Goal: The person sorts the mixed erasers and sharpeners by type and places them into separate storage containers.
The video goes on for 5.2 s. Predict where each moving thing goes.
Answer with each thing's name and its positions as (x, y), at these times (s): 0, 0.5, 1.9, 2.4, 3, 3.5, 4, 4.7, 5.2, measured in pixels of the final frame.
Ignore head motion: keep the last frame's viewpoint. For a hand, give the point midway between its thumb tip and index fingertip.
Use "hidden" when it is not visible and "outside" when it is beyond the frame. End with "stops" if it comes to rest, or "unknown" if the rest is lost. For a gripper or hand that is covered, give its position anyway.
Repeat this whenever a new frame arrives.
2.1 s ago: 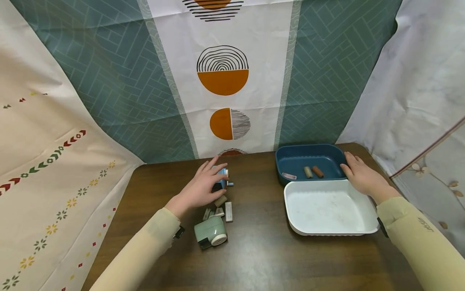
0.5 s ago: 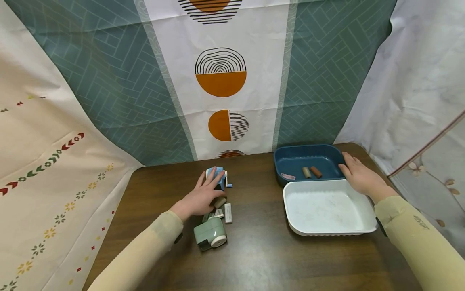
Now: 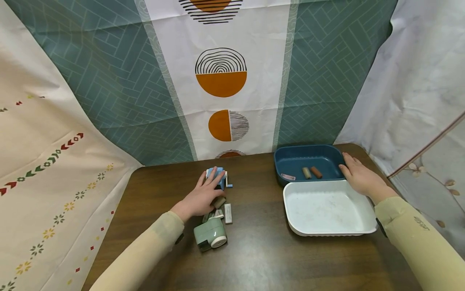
tan eraser: (220, 202) (220, 198) (251, 186) (274, 174) (292, 166) (289, 168) stops
left hand: (217, 203) (216, 200) (248, 189) (271, 176) (290, 165) (288, 160) (279, 156) (275, 165) (253, 166)

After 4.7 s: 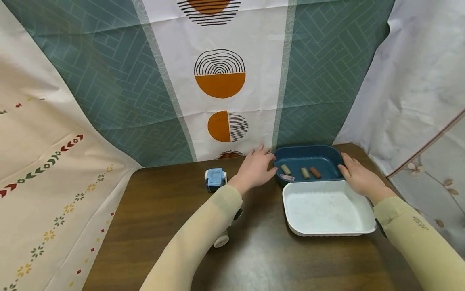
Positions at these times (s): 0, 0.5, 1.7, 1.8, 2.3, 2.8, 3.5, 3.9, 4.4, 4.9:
pale green eraser: (205, 217) (205, 217) (205, 217) (205, 217) (205, 217) (205, 217) (203, 215) (201, 211) (204, 208) (209, 205)
left hand: (274, 165) (252, 166) (199, 216) (200, 217) (203, 220) (202, 219) (201, 217) (199, 213) (202, 211) (207, 208)

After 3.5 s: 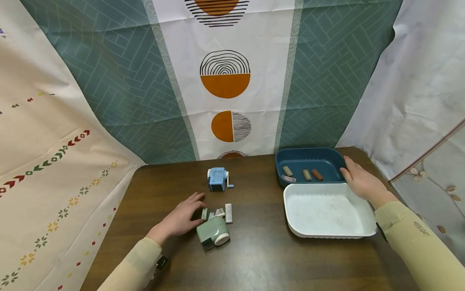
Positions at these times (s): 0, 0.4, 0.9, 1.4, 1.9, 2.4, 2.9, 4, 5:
pale green eraser: (204, 213) (203, 210) (206, 207) (211, 204) (218, 200) (229, 196) (248, 195) (279, 174) (294, 168)
left hand: (203, 215) (201, 211) (204, 209) (209, 207) (215, 202) (226, 198) (245, 197) (276, 175) (291, 168)

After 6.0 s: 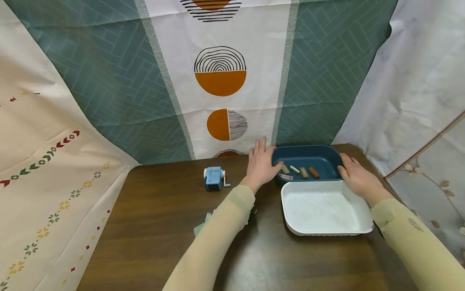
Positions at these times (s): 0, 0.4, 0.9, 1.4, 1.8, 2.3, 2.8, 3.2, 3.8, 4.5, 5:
light blue eraser: (208, 216) (208, 216) (208, 216) (208, 216) (208, 216) (208, 216) (208, 216) (208, 216) (207, 216) (203, 210) (202, 201)
left hand: (277, 155) (272, 159) (261, 162) (245, 171) (224, 183) (206, 202) (204, 216) (203, 219) (203, 220) (199, 214) (198, 206)

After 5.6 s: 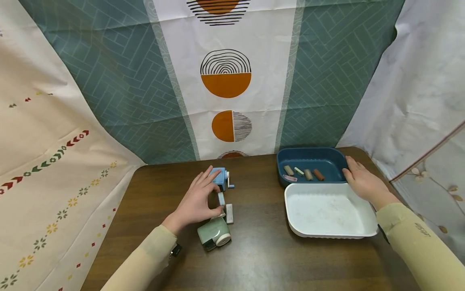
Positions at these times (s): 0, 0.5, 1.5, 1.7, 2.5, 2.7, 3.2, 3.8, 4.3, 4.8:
light blue eraser: (221, 199) (239, 193) (268, 188) (277, 181) (290, 166) (289, 165) (287, 165) (291, 161) stops
left hand: (217, 202) (235, 196) (266, 189) (275, 182) (287, 167) (287, 166) (286, 166) (289, 161) (295, 151) (283, 148)

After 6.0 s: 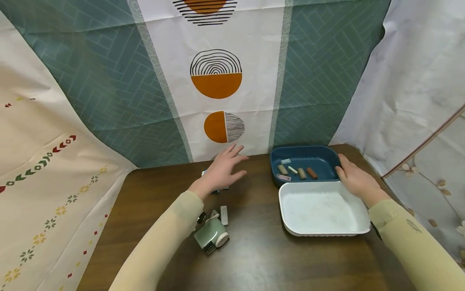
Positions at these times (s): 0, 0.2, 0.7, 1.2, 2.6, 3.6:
pale pink eraser: (214, 213) (214, 213) (214, 213) (214, 213) (213, 214) (203, 213)
left hand: (245, 166) (233, 173) (211, 191) (201, 209) (208, 217) (200, 216)

